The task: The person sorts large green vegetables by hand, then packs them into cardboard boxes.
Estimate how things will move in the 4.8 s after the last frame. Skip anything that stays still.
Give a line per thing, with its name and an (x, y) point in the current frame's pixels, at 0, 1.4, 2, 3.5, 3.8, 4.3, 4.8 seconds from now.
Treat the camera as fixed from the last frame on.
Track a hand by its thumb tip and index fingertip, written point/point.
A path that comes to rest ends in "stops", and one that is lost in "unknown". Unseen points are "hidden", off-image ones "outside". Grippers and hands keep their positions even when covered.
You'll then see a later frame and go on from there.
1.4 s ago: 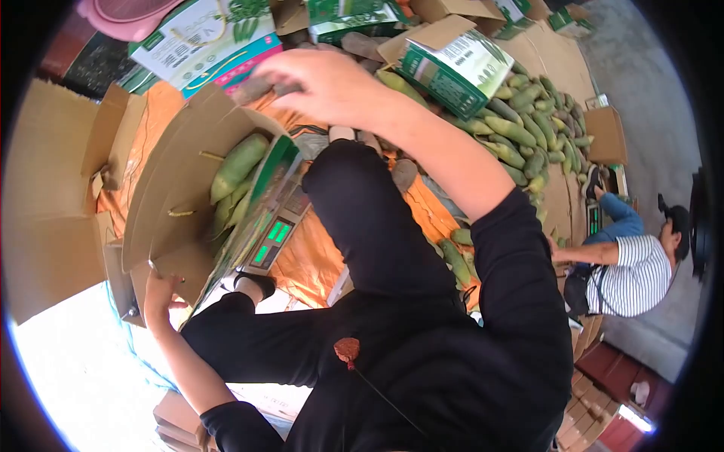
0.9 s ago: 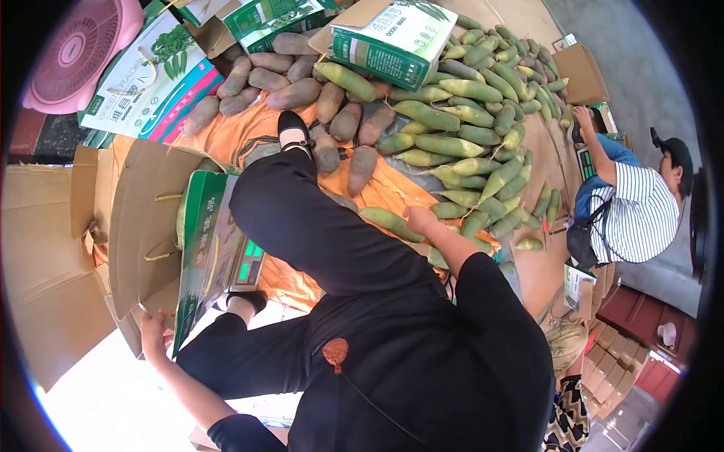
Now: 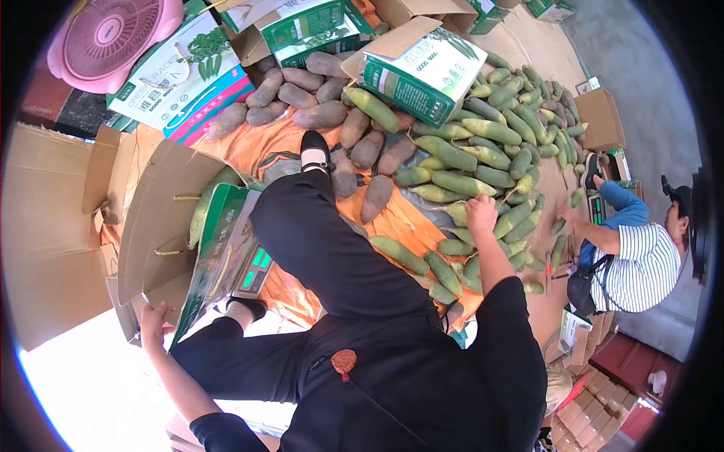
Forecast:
green radish with pale tip: (477, 217) (204, 253) stops
long curved green radish: hidden hidden hidden hidden (451, 169) (269, 75) (185, 243)
left hand: (163, 302)/(163, 301) (168, 314)/(161, 298) (165, 311)/(164, 303) (162, 305)/(160, 300) (165, 309)/(159, 300) (174, 312)/(146, 294) (174, 311)/(150, 296)
right hand: (466, 206)/(469, 206) (159, 243)/(146, 229) (394, 238)/(394, 239) (476, 199)/(473, 203) (478, 175)/(475, 178) (255, 59)/(229, 61) (163, 249)/(154, 236)

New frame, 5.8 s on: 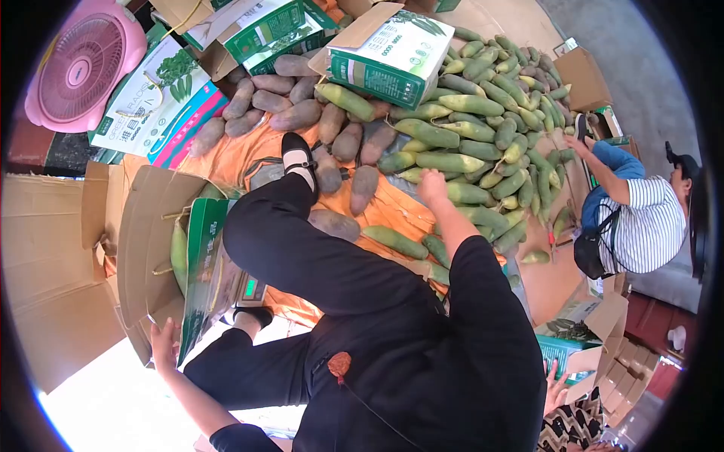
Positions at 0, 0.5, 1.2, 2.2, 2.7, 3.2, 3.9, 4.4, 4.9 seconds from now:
long curved green radish: (179, 255) (179, 255) (179, 255) (179, 255) (179, 255) (179, 255) (178, 269) (155, 280) (153, 240)
left hand: (169, 319)/(164, 320) (166, 315)/(166, 316) (173, 318)/(156, 316) stops
right hand: (423, 185)/(421, 178) (425, 164)/(421, 157) (415, 179)/(409, 159) (395, 157)/(401, 143) (234, 138)/(231, 124) (166, 237)/(163, 223) (174, 224)/(171, 220) (90, 278)/(85, 270) unknown

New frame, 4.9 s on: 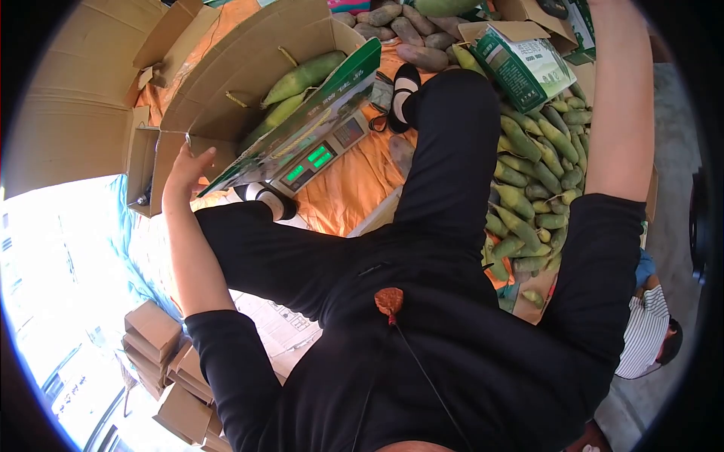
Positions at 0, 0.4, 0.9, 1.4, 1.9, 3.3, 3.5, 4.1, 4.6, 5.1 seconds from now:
green and white cardboard radish box: (274, 99) (273, 100) (271, 97) (265, 101) (269, 105) (276, 100) (278, 98) (247, 82) (131, 170) (216, 304)
green radish with pale tip: (277, 116) (277, 116) (277, 116) (277, 116) (261, 119) (256, 124) (256, 124) (256, 124) (256, 124) hidden
long curved green radish: (446, 6) (492, 53) hidden hidden hidden hidden hidden hidden hidden hidden
left hand: (214, 151)/(188, 143) (214, 151)/(188, 144) (213, 151)/(184, 143) (211, 150)/(184, 143) (213, 147)/(189, 144) (214, 145)/(195, 149) (213, 153)/(203, 151) (187, 144)/(187, 150) (109, 236)/(116, 233) (200, 354)/(208, 348)

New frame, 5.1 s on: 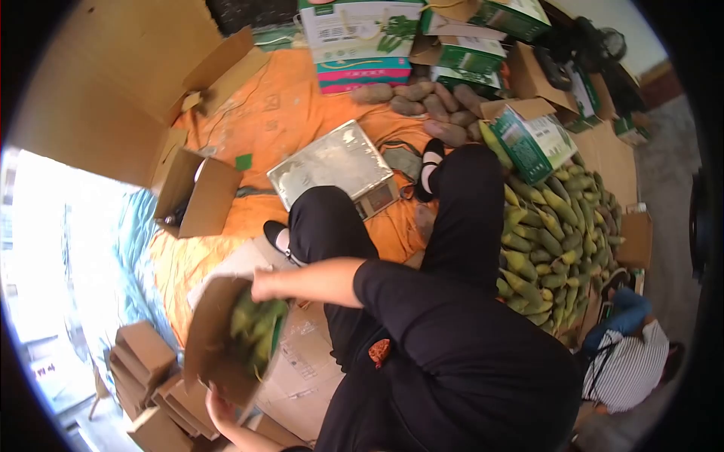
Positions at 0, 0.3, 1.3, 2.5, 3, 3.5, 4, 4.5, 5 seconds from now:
green and white cardboard radish box: (238, 337) (283, 363) (281, 342) hidden hidden hidden hidden hidden hidden
green and white cardboard box with yellow handle: (532, 139) (532, 139) (532, 139) (542, 140) (539, 155) (521, 113) (387, 87) (342, 128) (330, 139)
left hand: (209, 383)/(216, 379) (257, 386)/(262, 385) (161, 294)/(155, 287) (317, 168)/(319, 158) (308, 176)/(308, 166) (303, 179)/(302, 169) (297, 178)/(292, 156) (266, 203)/(266, 185) (295, 172)/(294, 162)
right hand: (261, 298)/(264, 286) (292, 321)/(295, 316) (454, 100)/(452, 97) (525, 152)/(526, 151) (560, 131)/(562, 126) (567, 79)/(568, 82) (378, 56)/(377, 56) (367, 157)/(358, 142) (382, 148)/(372, 153)

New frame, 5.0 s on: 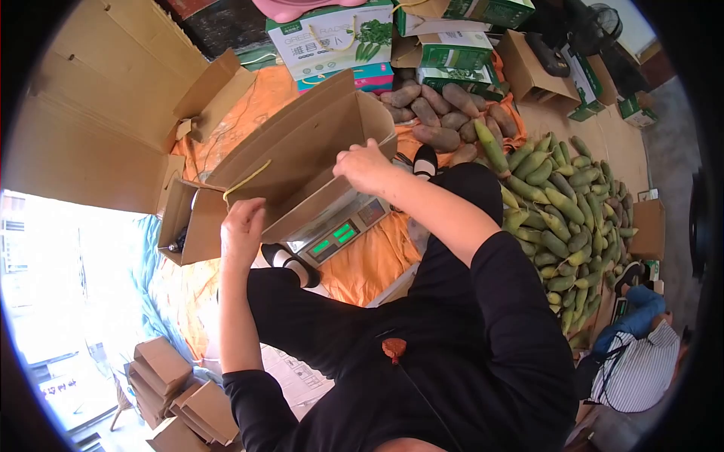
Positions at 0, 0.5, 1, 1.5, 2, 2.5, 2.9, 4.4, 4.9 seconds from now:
green and white cardboard box with yellow handle: (300, 169) (324, 179) (323, 165) (317, 165) (311, 165) (306, 172) (296, 180) (318, 170) (307, 172)
tapered green radish: (461, 200) (461, 200) (461, 200) (456, 198) (456, 192) (459, 145) (332, 157) hidden (335, 202)
thick green radish with root tail: hidden hidden hidden (494, 229) (494, 229) (494, 229) (494, 229) (493, 228) (476, 195)
left hand: (261, 212)/(261, 203) (302, 241)/(294, 208) (293, 239)/(287, 218) (292, 230)/(288, 221) (294, 234)/(294, 225) (295, 234)/(295, 228) (293, 235)/(295, 229) (296, 237)/(296, 227) (290, 238)/(297, 227)
right hand: (351, 173)/(343, 179) (339, 201)/(334, 198) (473, 150)/(469, 145) (452, 232)/(463, 227) (452, 212)/(458, 212) (477, 178)/(475, 173) (367, 166)/(371, 152) (481, 227)/(494, 231) (470, 211)/(481, 194)

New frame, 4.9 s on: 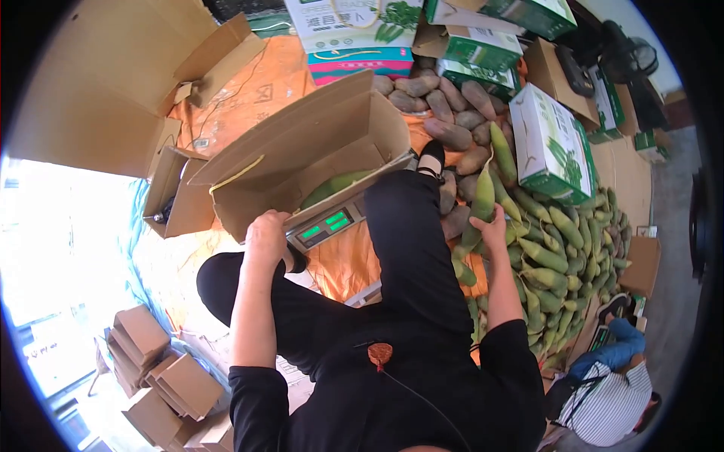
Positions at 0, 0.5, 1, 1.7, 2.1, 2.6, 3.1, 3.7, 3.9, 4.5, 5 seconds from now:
green and white cardboard box with yellow handle: (305, 160) (288, 169) (302, 159) (311, 161) (313, 157) (307, 156) (306, 161) (294, 163) (297, 163) (313, 161) (309, 155)
thick green radish with root tail: (482, 203) (341, 126) (322, 169) (350, 163) stops
cylindrical green radish: (492, 237) (492, 237) (492, 237) (492, 237) (480, 229) (472, 231) (485, 151) (292, 176) (301, 186) stops
right hand: (473, 220)/(487, 203) (366, 160)/(356, 105) (338, 155)/(325, 139) (485, 232)/(489, 231) (459, 244)/(464, 245) (457, 238)/(469, 240) (477, 176)/(493, 152) (322, 171)/(306, 154) (305, 175)/(292, 151) (473, 229)/(476, 223) (454, 261)/(453, 249)

